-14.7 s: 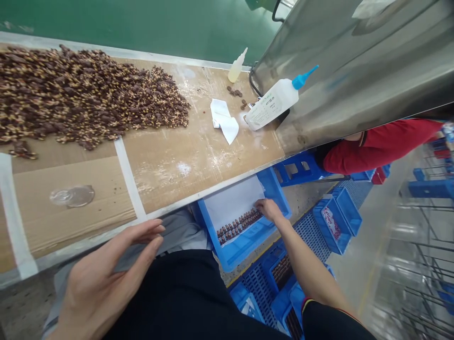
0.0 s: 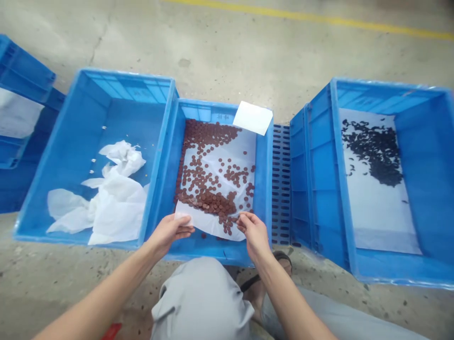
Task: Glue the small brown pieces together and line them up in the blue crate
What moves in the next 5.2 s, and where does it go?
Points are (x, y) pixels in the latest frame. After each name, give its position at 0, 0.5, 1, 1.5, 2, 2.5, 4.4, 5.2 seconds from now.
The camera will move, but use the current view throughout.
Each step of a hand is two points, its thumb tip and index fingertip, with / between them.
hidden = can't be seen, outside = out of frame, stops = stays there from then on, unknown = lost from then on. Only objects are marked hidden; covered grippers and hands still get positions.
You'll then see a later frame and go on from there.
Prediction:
white paper liner with brown discs: (216, 181) (215, 182) (216, 178) (210, 170) (208, 171) (203, 184) (209, 202) (213, 196)
left hand: (194, 218)/(190, 219) (186, 226)/(184, 225) (184, 216)/(186, 221) (188, 228)/(195, 213) (184, 223)/(189, 215) (161, 253)/(171, 237) (171, 253)/(176, 231) (179, 248)/(180, 233)
right hand: (240, 213)/(241, 214) (248, 224)/(248, 228) (235, 212)/(239, 211) (194, 224)/(192, 221) (207, 186)/(206, 184) (229, 136)/(233, 137) (183, 145)/(183, 140) (188, 141)/(191, 139)

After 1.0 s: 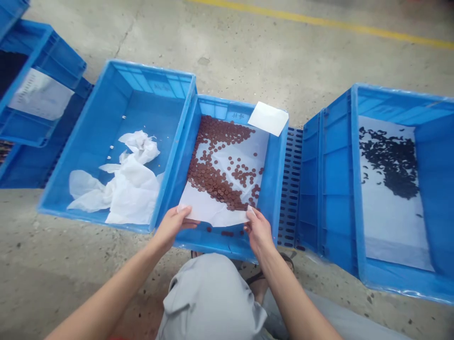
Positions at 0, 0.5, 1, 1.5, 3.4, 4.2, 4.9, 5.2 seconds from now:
white paper liner with brown discs: (226, 174) (221, 165) (218, 166) (210, 178) (214, 196) (218, 191) (217, 186) (213, 186)
left hand: (194, 206)/(195, 210) (198, 217)/(205, 204) (194, 212)/(198, 206) (169, 239)/(179, 226) (179, 241)/(185, 220) (186, 236)/(188, 222) (182, 238)/(188, 224) (181, 235)/(184, 223)
right hand: (243, 208)/(246, 207) (206, 213)/(203, 210) (220, 179)/(218, 177) (242, 134)/(245, 135) (196, 138)/(196, 134) (201, 135)/(204, 134) (209, 136)/(208, 137) (206, 140)/(207, 142)

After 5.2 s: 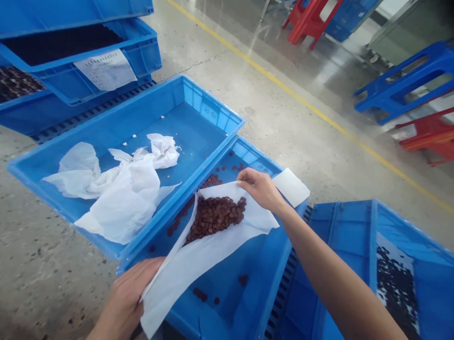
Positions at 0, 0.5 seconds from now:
left hand: (159, 281)/(170, 265) (152, 265)/(162, 248)
right hand: (239, 182)/(238, 183) (264, 218)/(263, 189)

